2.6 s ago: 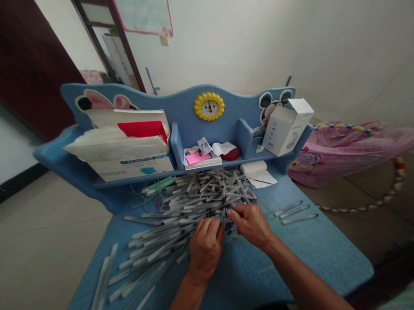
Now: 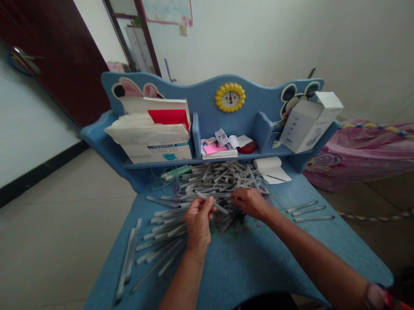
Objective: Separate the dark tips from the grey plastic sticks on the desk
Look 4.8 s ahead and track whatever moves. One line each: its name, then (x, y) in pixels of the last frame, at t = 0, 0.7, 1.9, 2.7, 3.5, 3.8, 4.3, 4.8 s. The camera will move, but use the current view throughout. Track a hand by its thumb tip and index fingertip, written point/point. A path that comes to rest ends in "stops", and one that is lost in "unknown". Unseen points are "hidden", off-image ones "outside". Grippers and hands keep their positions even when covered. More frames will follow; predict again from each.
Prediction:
grey plastic pen barrel: (212, 202) (218, 207) (223, 209) (226, 215) (252, 232) (296, 197) (297, 201) (300, 201)
left hand: (213, 198)/(211, 200) (217, 199)/(216, 203) (226, 202)/(225, 206) (228, 203)/(226, 211) (247, 221)/(248, 214) (226, 201)/(229, 201) (223, 200)/(223, 200) (222, 200)/(221, 200)
right hand: (235, 201)/(234, 202) (239, 224)/(240, 223) (237, 223)/(237, 227) (244, 218)/(239, 220) (266, 218)/(263, 221) (308, 195)/(304, 198) (312, 200)/(300, 199) (272, 204)/(271, 206)

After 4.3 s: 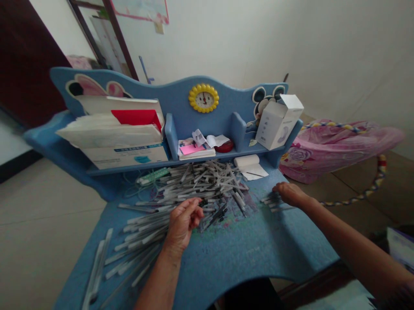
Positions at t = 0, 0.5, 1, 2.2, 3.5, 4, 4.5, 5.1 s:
grey plastic pen barrel: hidden hidden hidden hidden hidden (228, 232) (214, 228) (212, 228)
left hand: (199, 201)/(201, 201) (198, 201)/(199, 202) (196, 202)/(197, 202) (158, 201)/(157, 203) (212, 212)/(213, 210) (230, 223)/(230, 225) (215, 211)/(214, 216) (213, 210)/(212, 216)
right hand: (285, 193)/(275, 194) (249, 201)/(249, 202) (259, 197)/(264, 198) (208, 215)/(212, 214) (245, 202)/(245, 203) (229, 236)/(228, 240) (233, 222)/(230, 224) (249, 213)/(250, 215)

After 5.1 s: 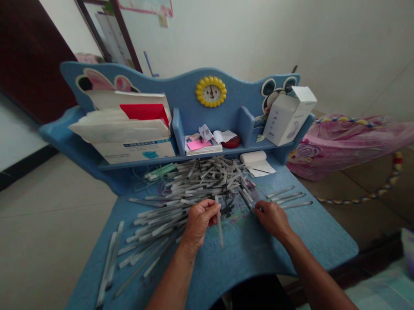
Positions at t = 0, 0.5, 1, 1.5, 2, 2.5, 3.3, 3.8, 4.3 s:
grey plastic pen barrel: (219, 223) (222, 226) (231, 239) (228, 248) (222, 230) (214, 211) (223, 212) (219, 206) (220, 208)
thin dark pen refill: hidden hidden (237, 234) (233, 237) (244, 220) (249, 221) (250, 245) (258, 211) hidden
left hand: (220, 205)/(219, 211) (224, 208)/(223, 214) (236, 221)/(238, 225) (236, 229)/(237, 233) (222, 210)/(221, 211) (205, 199)/(206, 202) (212, 201)/(214, 203) (208, 202)/(211, 202) (208, 201)/(210, 202)
right hand: (256, 209)/(256, 211) (254, 216)/(252, 220) (240, 239)/(243, 248) (236, 212)/(240, 221) (256, 205)/(255, 210) (268, 218)/(266, 216) (244, 242)/(232, 231) (252, 210)/(250, 206) (250, 197)/(251, 201)

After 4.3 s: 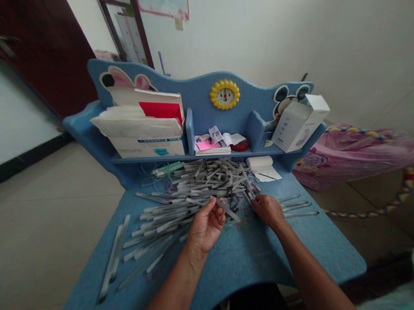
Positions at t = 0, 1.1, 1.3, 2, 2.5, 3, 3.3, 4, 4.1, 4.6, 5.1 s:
grey plastic pen barrel: (226, 209) (229, 210) (229, 210) (228, 209) (227, 210) (226, 244) (226, 242) (233, 243) (233, 243) (238, 239) (242, 238)
thin dark pen refill: hidden (258, 226) (259, 229) (260, 231) (259, 232) (266, 218) (264, 222) hidden hidden hidden hidden
left hand: (215, 202)/(217, 202) (215, 200)/(215, 201) (216, 200)/(216, 201) (220, 200)/(218, 202) (219, 200)/(217, 203) (242, 226)/(242, 231) (243, 229)/(244, 237) (251, 231)/(245, 228) (251, 231)/(246, 228) (249, 228)/(247, 235) (251, 232)/(249, 243)
right hand: (255, 201)/(256, 205) (252, 225)/(249, 223) (252, 229)/(249, 227) (253, 229)/(249, 229) (253, 231)/(248, 229) (260, 218)/(255, 216) (257, 225)/(251, 225) (259, 231)/(256, 235) (258, 232)/(256, 235) (263, 227)/(260, 230) (267, 228)/(263, 232)

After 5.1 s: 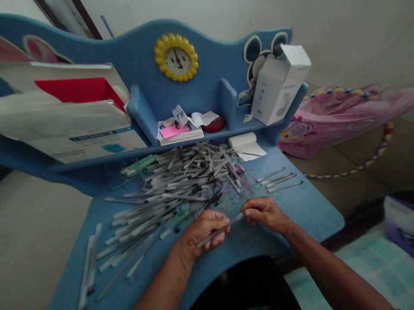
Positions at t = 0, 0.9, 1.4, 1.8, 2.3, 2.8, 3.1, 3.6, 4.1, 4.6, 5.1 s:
grey plastic pen barrel: (221, 229) (197, 209) (186, 200) (191, 199) (198, 199) (201, 200) (204, 201) stops
small dark pen tip: hidden hidden hidden (219, 201) (218, 207) (224, 201) (229, 201) (231, 205) (232, 207) (231, 208) (231, 211)
left hand: (230, 221)/(229, 233) (203, 200)/(205, 208) (187, 192)/(191, 198) (188, 194)/(188, 197) (195, 197)/(193, 199) (200, 201)/(200, 200) (202, 202)/(200, 200) (202, 202)/(200, 200) (204, 202)/(201, 201) stops
right hand: (245, 214)/(243, 217) (235, 199)/(231, 201) (222, 198)/(221, 200) (218, 202)/(218, 203) (222, 211)/(220, 204) (226, 204)/(226, 199) (232, 205)/(232, 201) (234, 211)/(234, 208) (235, 212)/(234, 209) (234, 212)/(233, 214) (232, 215)/(234, 219)

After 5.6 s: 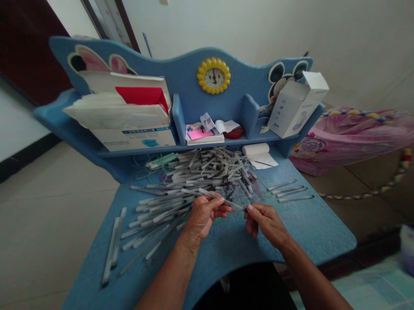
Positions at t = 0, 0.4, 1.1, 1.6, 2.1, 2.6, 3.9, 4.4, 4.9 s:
grey plastic pen barrel: (223, 200) (223, 200) (222, 201) (222, 199) (222, 199) (225, 199) (278, 180) (279, 184) (287, 181)
left hand: (226, 200)/(222, 198) (225, 199)/(221, 198) (225, 199)/(221, 199) (226, 199)/(221, 198) (227, 199)/(223, 198) (231, 202)/(231, 201) (226, 196)/(226, 198) (218, 191)/(218, 195) (216, 192)/(217, 196)
right hand: (249, 208)/(247, 220) (247, 209)/(247, 218) (246, 208)/(247, 220) (246, 208)/(246, 213) (246, 209)/(247, 215) (249, 203)/(248, 212) (289, 179)/(280, 180) (286, 183)/(280, 185) (252, 183)/(253, 185)

